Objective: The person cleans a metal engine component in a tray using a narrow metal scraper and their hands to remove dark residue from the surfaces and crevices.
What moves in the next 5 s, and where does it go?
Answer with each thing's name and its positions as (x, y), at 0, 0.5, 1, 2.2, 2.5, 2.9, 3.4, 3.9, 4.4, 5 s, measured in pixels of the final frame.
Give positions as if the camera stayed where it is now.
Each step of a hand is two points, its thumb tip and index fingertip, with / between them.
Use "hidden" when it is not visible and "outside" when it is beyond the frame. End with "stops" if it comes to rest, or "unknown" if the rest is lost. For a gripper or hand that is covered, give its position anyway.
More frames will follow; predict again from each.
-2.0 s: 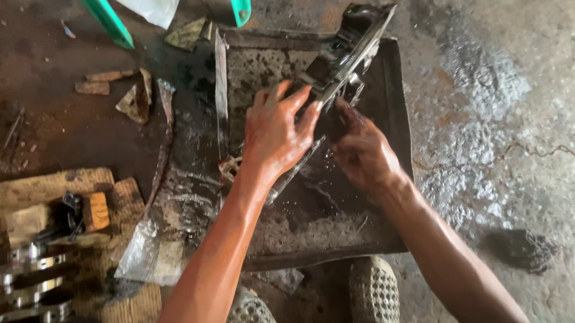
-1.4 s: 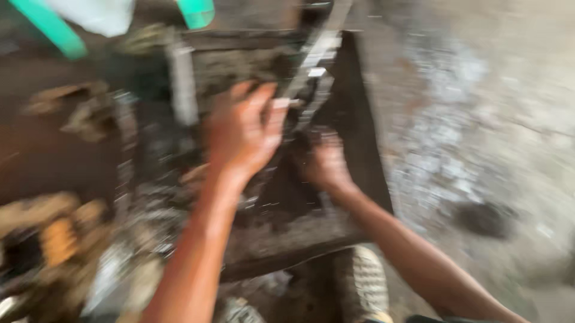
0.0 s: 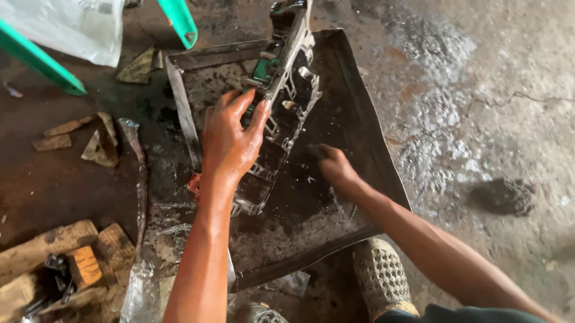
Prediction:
metal engine casing: (274, 112) (269, 106) (269, 111) (267, 111) (267, 112) (267, 114) (262, 113) (263, 114) (262, 118) (265, 118)
dark oily rag: (314, 157) (281, 109) (290, 132) (299, 142) (289, 135) (304, 174) (281, 164) (274, 159) (295, 165) (274, 154)
right hand: (317, 163)/(314, 142) (280, 104)/(272, 104) (286, 136)/(269, 112) (319, 154)/(290, 139) (309, 152)/(289, 134) (308, 186)/(296, 167) (301, 188)/(271, 160) (299, 176)/(270, 157) (303, 174)/(297, 161) (282, 157)/(274, 147)

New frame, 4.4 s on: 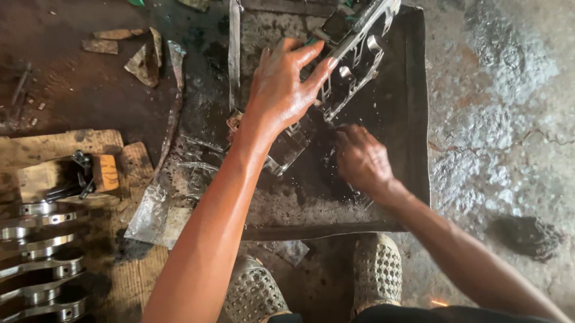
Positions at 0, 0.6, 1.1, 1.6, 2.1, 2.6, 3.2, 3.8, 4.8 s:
metal engine casing: (325, 77) (328, 79) (331, 74) (329, 73) (329, 73) (327, 84) (314, 83) (315, 79) (319, 77)
dark oily rag: (334, 139) (316, 121) (313, 124) (308, 117) (309, 119) (344, 143) (298, 141) (276, 141) (302, 146)
left hand: (334, 62)/(319, 40) (326, 64)/(320, 46) (324, 62)/(320, 44) (324, 62)/(319, 44) (323, 63)/(317, 45) (325, 62)/(298, 39) (303, 67)/(275, 55) (307, 71)/(276, 57) (311, 72)/(281, 56)
right hand: (340, 150)/(338, 135) (324, 126)/(318, 114) (330, 129)/(311, 94) (311, 111)/(307, 91) (308, 110)/(304, 102) (335, 143)/(337, 126) (320, 142)/(316, 134) (293, 155)/(285, 142) (308, 167)/(307, 145)

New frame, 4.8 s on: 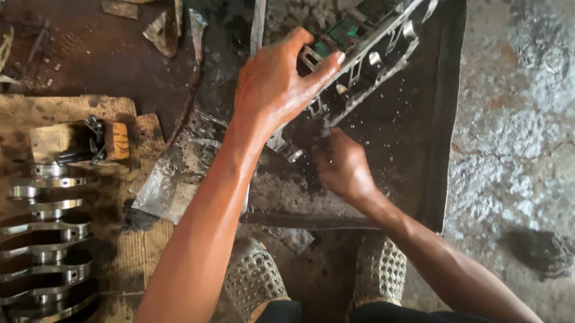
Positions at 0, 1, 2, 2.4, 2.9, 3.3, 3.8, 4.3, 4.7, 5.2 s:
metal engine casing: (346, 65) (346, 71) (355, 71) (354, 64) (392, 63) (352, 76) (345, 70) (358, 71) (356, 67) (364, 67)
dark oily rag: (316, 136) (335, 158) (363, 130) (372, 132) (405, 110) (354, 68) (310, 79) (363, 128) (358, 140) (404, 97)
left hand: (339, 58)/(306, 38) (335, 58)/(308, 47) (349, 71)/(321, 53) (317, 64)/(289, 54) (337, 90)/(328, 45) (331, 115)/(305, 35) (287, 89)/(297, 69) (287, 91)/(281, 88) (283, 90)/(284, 78) (308, 91)/(303, 49)
right hand: (321, 158)/(322, 135) (337, 165)/(337, 145) (348, 136)/(360, 120) (370, 140)/(372, 122) (412, 101)/(387, 83) (349, 31)/(336, 46) (304, 19)/(294, 52) (348, 136)/(354, 119) (353, 150)/(357, 128) (417, 72)/(388, 75)

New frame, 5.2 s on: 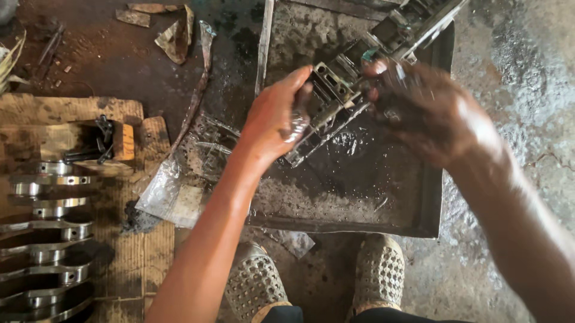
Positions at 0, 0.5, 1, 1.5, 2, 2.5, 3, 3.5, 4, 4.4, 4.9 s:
metal engine casing: (359, 76) (361, 81) (359, 89) (353, 85) (339, 90) (337, 89) (340, 91) (356, 87) (398, 70) (426, 41) (410, 69)
dark oily rag: (395, 103) (401, 46) (370, 139) (369, 140) (409, 15) (368, 34) (393, 19) (387, 126) (373, 161) (393, 147) (420, 15)
left hand: (307, 96)/(304, 59) (338, 112)/(325, 56) (356, 92)/(346, 43) (338, 50)/(345, 40) (347, 28)/(348, 40) (339, 39)/(349, 45) (329, 26)/(345, 34) (428, 49)/(391, 23) (431, 81)/(406, 34) (412, 85)/(402, 7) (420, 96)/outside
right hand: (406, 81)/(380, 83) outside/(388, 5) (367, 130)/(375, 119) (362, 144)/(366, 127) (415, 37)/(405, 3) (390, 40)/(395, 30) (412, 28)/(403, 8) (383, 130)/(387, 115) (361, 169)/(368, 154) (401, 160)/(391, 136) (461, 12)/outside

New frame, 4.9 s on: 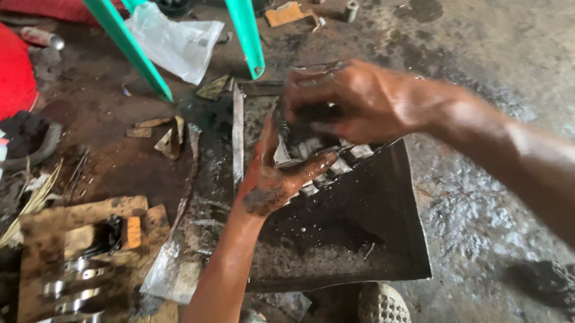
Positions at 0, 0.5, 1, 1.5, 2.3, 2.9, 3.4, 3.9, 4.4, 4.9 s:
metal engine casing: (319, 144) (330, 155) (332, 144) (334, 142) (346, 134) (326, 148) (345, 139) (304, 153) (377, 152) (349, 144)
dark oily rag: (314, 112) (306, 121) (289, 129) (289, 137) (299, 128) (325, 121) (411, 62) (416, 23) (401, 71) (390, 106)
left hand: (330, 159)/(292, 102) (321, 157)/(293, 105) (300, 146)/(288, 95) (307, 169)/(281, 104) (313, 171)/(286, 107) (310, 175)/(292, 110) (329, 170)/(293, 100) (316, 215)/(305, 178) (340, 188)/(329, 123) (363, 148)/(348, 108)
right hand: (336, 106)/(308, 93) (311, 125)/(299, 100) (307, 150)/(292, 127) (321, 164)/(283, 137) (330, 174)/(287, 155) (353, 129)/(310, 119) (465, 40)/(433, 36) (487, 12)/(441, 29) unknown

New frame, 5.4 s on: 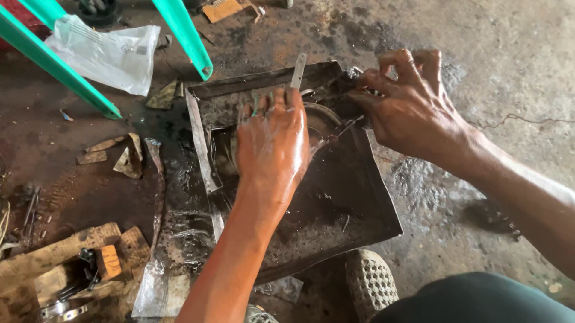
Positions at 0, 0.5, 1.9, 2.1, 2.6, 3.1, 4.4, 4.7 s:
dark oily rag: (343, 94) (346, 90) (357, 99) (350, 101) (357, 91) (369, 98) (368, 90) (367, 92)
left hand: (295, 124)/(287, 94) (308, 136)/(290, 88) (321, 140)/(290, 87) (326, 142)/(289, 88) (329, 139)/(292, 85) (338, 141)/(301, 91) (332, 138)/(300, 90) (342, 136)/(302, 86)
right hand: (367, 109)/(344, 97) (368, 119)/(343, 94) (404, 113)/(363, 108) (398, 122)/(352, 116) (395, 134)/(357, 105) (392, 123)/(365, 97) (382, 137)/(360, 100) (371, 146)/(367, 100)

